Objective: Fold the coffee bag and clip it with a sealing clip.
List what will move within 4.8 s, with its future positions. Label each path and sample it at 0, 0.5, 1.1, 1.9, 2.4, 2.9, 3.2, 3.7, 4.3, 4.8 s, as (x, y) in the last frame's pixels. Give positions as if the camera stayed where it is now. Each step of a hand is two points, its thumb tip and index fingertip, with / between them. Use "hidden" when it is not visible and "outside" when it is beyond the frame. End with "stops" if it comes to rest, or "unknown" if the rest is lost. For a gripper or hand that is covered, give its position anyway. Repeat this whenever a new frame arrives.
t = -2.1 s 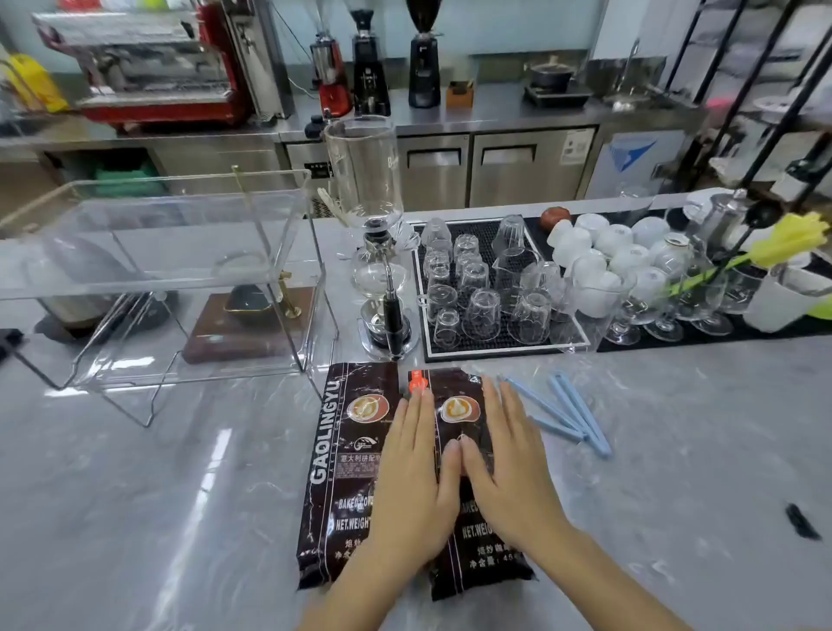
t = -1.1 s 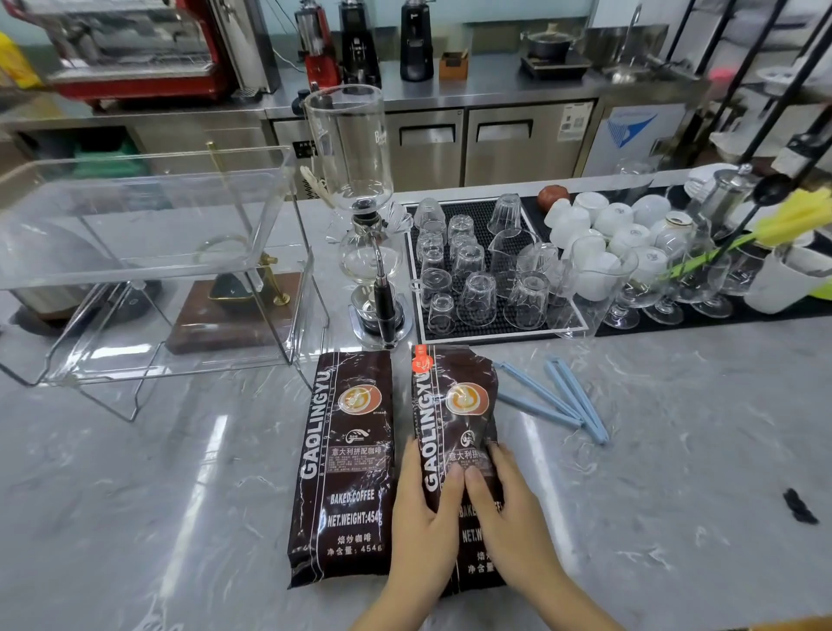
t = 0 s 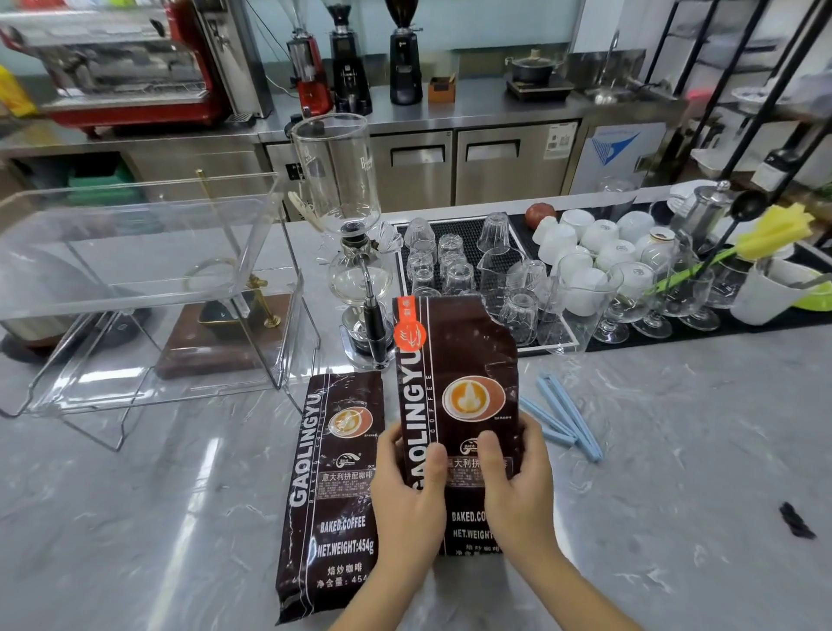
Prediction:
brown coffee bag with orange tag: (459, 432) (470, 449) (479, 490) (488, 539) (474, 500) (471, 503) (475, 499) (471, 481) (476, 473) (468, 464)
left hand: (447, 437)/(420, 419) (446, 446)/(446, 431) (461, 515)/(447, 462) (440, 506)/(438, 485) (465, 480)/(457, 468) (450, 480)/(453, 474) (457, 479)/(458, 465) (452, 460)/(454, 452) (432, 436)/(419, 474) (427, 417)/(428, 442)
right hand: (483, 433)/(491, 411) (490, 448)/(498, 412) (504, 515)/(501, 455) (512, 497)/(511, 488) (474, 483)/(477, 469) (481, 478)/(481, 467) (485, 466)/(491, 470) (488, 464)/(500, 462) (514, 421)/(496, 445) (512, 402)/(501, 431)

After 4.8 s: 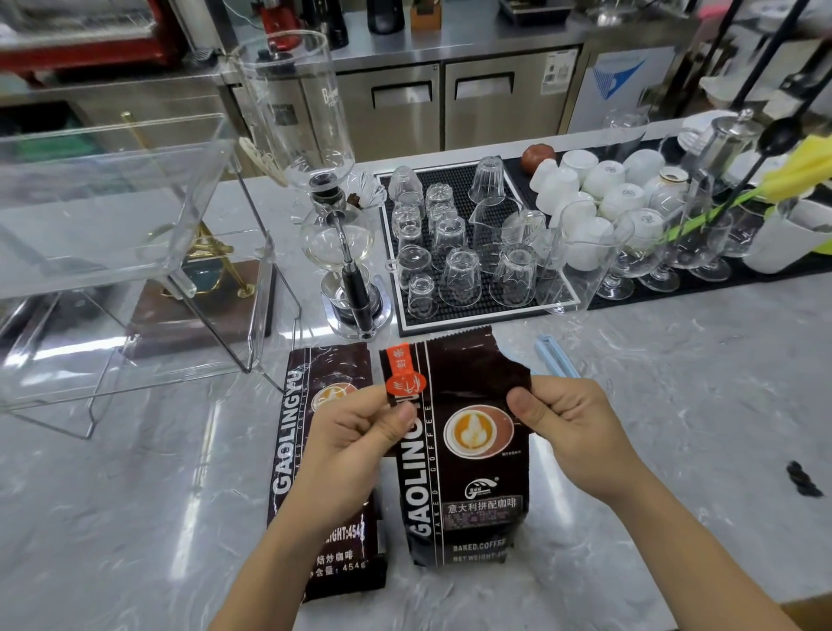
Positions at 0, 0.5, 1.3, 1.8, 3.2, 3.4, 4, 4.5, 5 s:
brown coffee bag with orange tag: (463, 458) (469, 484) (472, 494) (469, 498) (481, 480) (487, 464) (481, 448) (484, 456) (481, 462)
light blue sealing clip: (526, 376) (526, 376) (526, 376) (526, 376) (526, 376) (526, 376) (513, 371) (558, 330) (518, 389)
left hand: (416, 403)/(417, 432) (402, 423)/(437, 415) (469, 429)/(456, 419) (462, 425)/(455, 422) (458, 415)/(463, 420) (454, 405)/(458, 414) (448, 394)/(452, 403) (455, 405)/(461, 412) (453, 402)/(455, 406)
right hand: (512, 383)/(500, 417) (524, 407)/(503, 415) (474, 417)/(478, 417) (468, 417)/(476, 428) (517, 423)/(483, 409) (545, 383)/(505, 377) (523, 396)/(526, 395) (564, 374)/(559, 361) (513, 424)/(502, 391)

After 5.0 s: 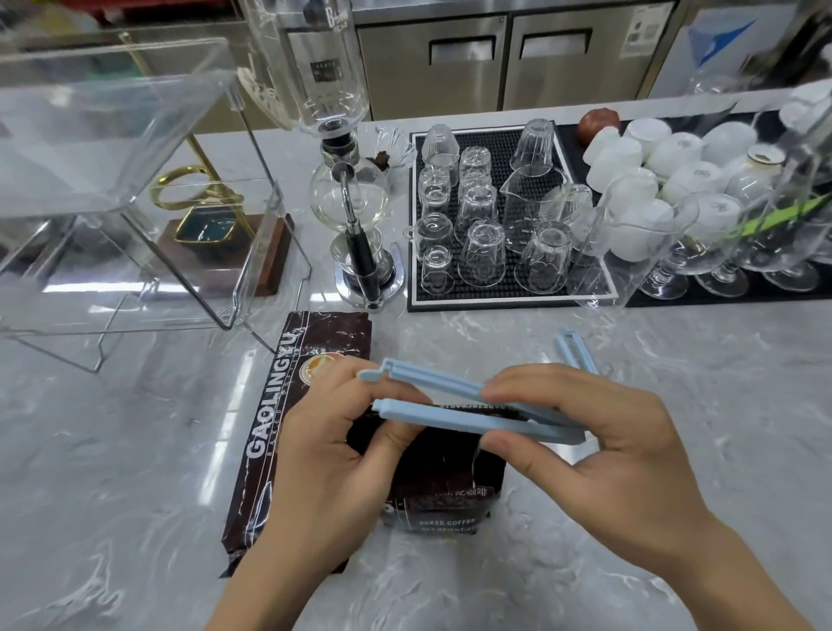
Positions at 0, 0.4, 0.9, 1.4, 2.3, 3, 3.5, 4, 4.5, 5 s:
brown coffee bag with orange tag: (445, 472) (439, 478) (435, 489) (429, 499) (429, 503) (427, 504) (407, 510) (410, 508) (414, 507) (432, 515)
light blue sealing clip: (471, 403) (469, 417) (441, 428) (420, 442) (416, 446) (411, 447) (399, 459) (405, 455) (406, 455) (426, 468)
left hand: (424, 397)/(427, 401) (417, 437)/(391, 382) (414, 446)/(376, 376) (422, 451)/(386, 394) (419, 451)/(379, 397) (417, 459)/(381, 419) (357, 445)/(369, 414) (354, 445)/(370, 424) (361, 435)/(371, 420) (420, 481)/(407, 441)
right hand: (488, 435)/(483, 393) (476, 447)/(478, 378) (446, 456)/(452, 387) (422, 458)/(442, 393) (423, 455)/(449, 402) (419, 454)/(455, 407) (412, 467)/(449, 415) (409, 474)/(447, 419) (414, 460)/(444, 414) (425, 497)/(452, 424)

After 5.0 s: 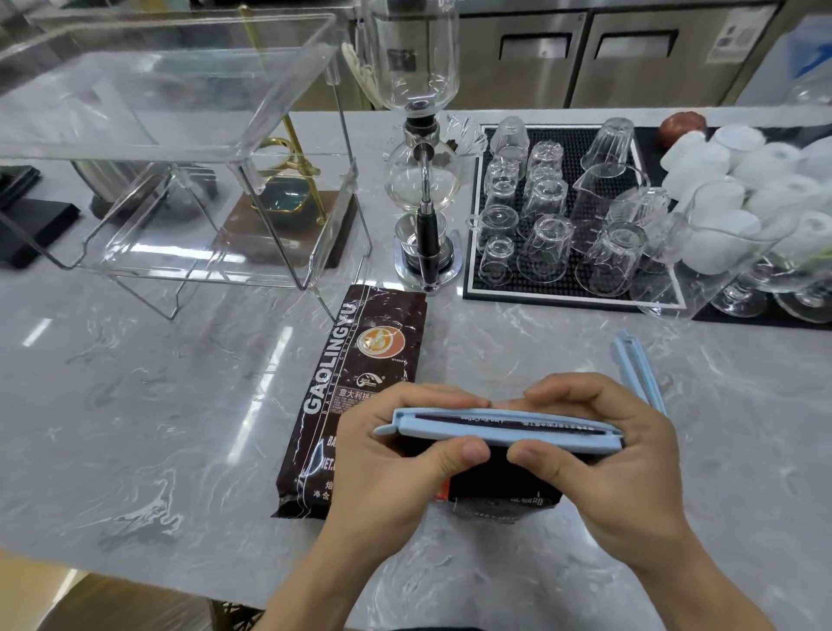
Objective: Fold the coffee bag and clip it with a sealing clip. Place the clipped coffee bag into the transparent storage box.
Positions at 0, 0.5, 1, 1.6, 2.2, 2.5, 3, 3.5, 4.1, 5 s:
brown coffee bag with orange tag: (501, 479) (499, 479) (498, 477) (501, 474) (499, 465) (503, 469) (499, 466) (497, 434) (343, 384) (121, 389)
light blue sealing clip: (504, 431) (503, 435) (501, 429) (511, 423) (510, 412) (514, 420) (514, 409) (501, 347) (295, 245) (13, 267)
left hand: (488, 448)/(479, 408) (498, 452)/(476, 420) (506, 450)/(490, 427) (471, 422)/(476, 422) (464, 412)/(479, 402) (462, 456)/(455, 400) (464, 506)/(432, 434) (465, 489)/(431, 416) (338, 539)/(263, 393) (97, 501)/(21, 400)
right hand: (499, 459)/(528, 396) (517, 435)/(538, 413) (524, 437)/(512, 419) (542, 434)/(521, 419) (542, 435)/(524, 413) (522, 495)/(525, 431) (506, 526)/(540, 447) (511, 509)/(551, 440) (364, 450)/(403, 380) (142, 506)/(128, 376)

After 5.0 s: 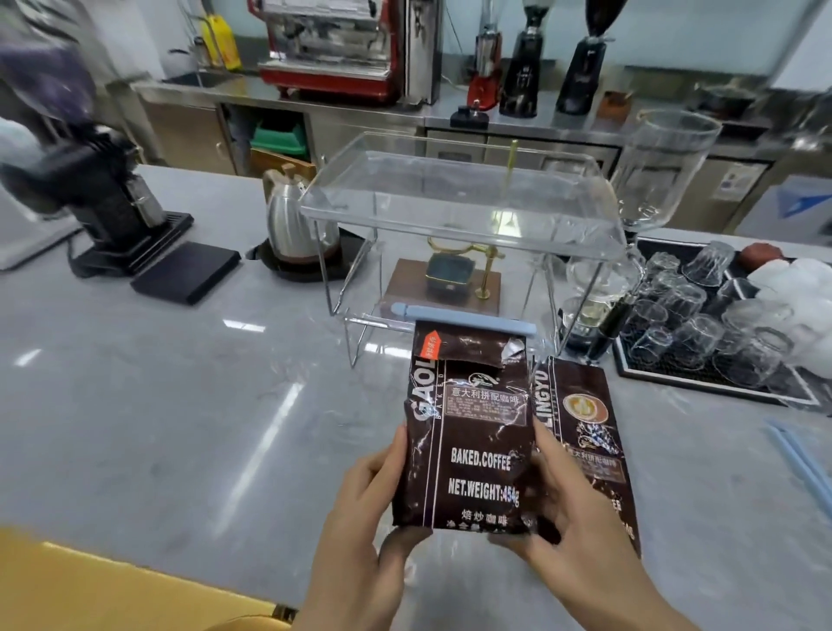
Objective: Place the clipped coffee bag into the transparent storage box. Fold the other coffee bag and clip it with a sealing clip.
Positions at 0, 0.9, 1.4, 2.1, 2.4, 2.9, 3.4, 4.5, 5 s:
brown coffee bag with orange tag: (468, 427) (427, 313) (413, 263) (409, 269) (408, 272) stops
light blue sealing clip: (465, 319) (438, 249) (426, 218) (419, 225) stops
left hand: (417, 533)/(411, 428) (385, 368)/(384, 303) (371, 306)/(385, 245) (354, 314)/(384, 255) (352, 321)/(383, 272) (406, 314)/(414, 304) (556, 397)/(561, 397) (789, 453)/(800, 443) (787, 423)/(784, 405)
right hand: (485, 539)/(512, 416) (441, 375)/(466, 297) (421, 310)/(426, 268) (410, 306)/(418, 255) (413, 307)/(420, 267) (446, 323)/(441, 299) (586, 410)/(572, 403) outside outside

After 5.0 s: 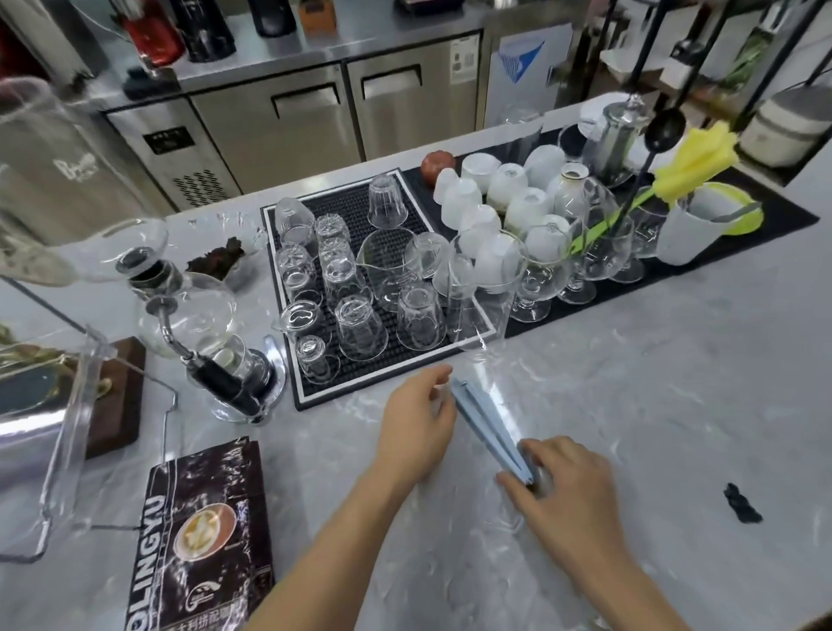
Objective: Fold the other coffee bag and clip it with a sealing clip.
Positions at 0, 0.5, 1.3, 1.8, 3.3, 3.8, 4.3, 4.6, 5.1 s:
brown coffee bag without tag: (202, 566) (202, 566) (202, 566) (202, 566) (217, 622) (220, 620) (250, 600) (230, 571) (241, 550)
light blue sealing clip: (491, 431) (487, 441) (370, 496) (263, 534) (272, 536) (362, 489) (289, 530) (276, 515) (320, 489)
left hand: (452, 391)/(451, 366) (443, 410)/(445, 382) (305, 507)/(304, 480) (188, 566)/(188, 542) outside/(133, 604) outside/(143, 596) (193, 615)/(162, 573) (193, 602)/(162, 555) (197, 603)/(167, 560)
right hand: (503, 483)/(517, 461) (501, 482)/(501, 466) (397, 512)/(383, 500) (308, 545)/(289, 529) (256, 573)/(254, 585) (366, 518)/(369, 508) (278, 566)/(279, 575) (255, 565)/(252, 553) (286, 550)/(273, 551)

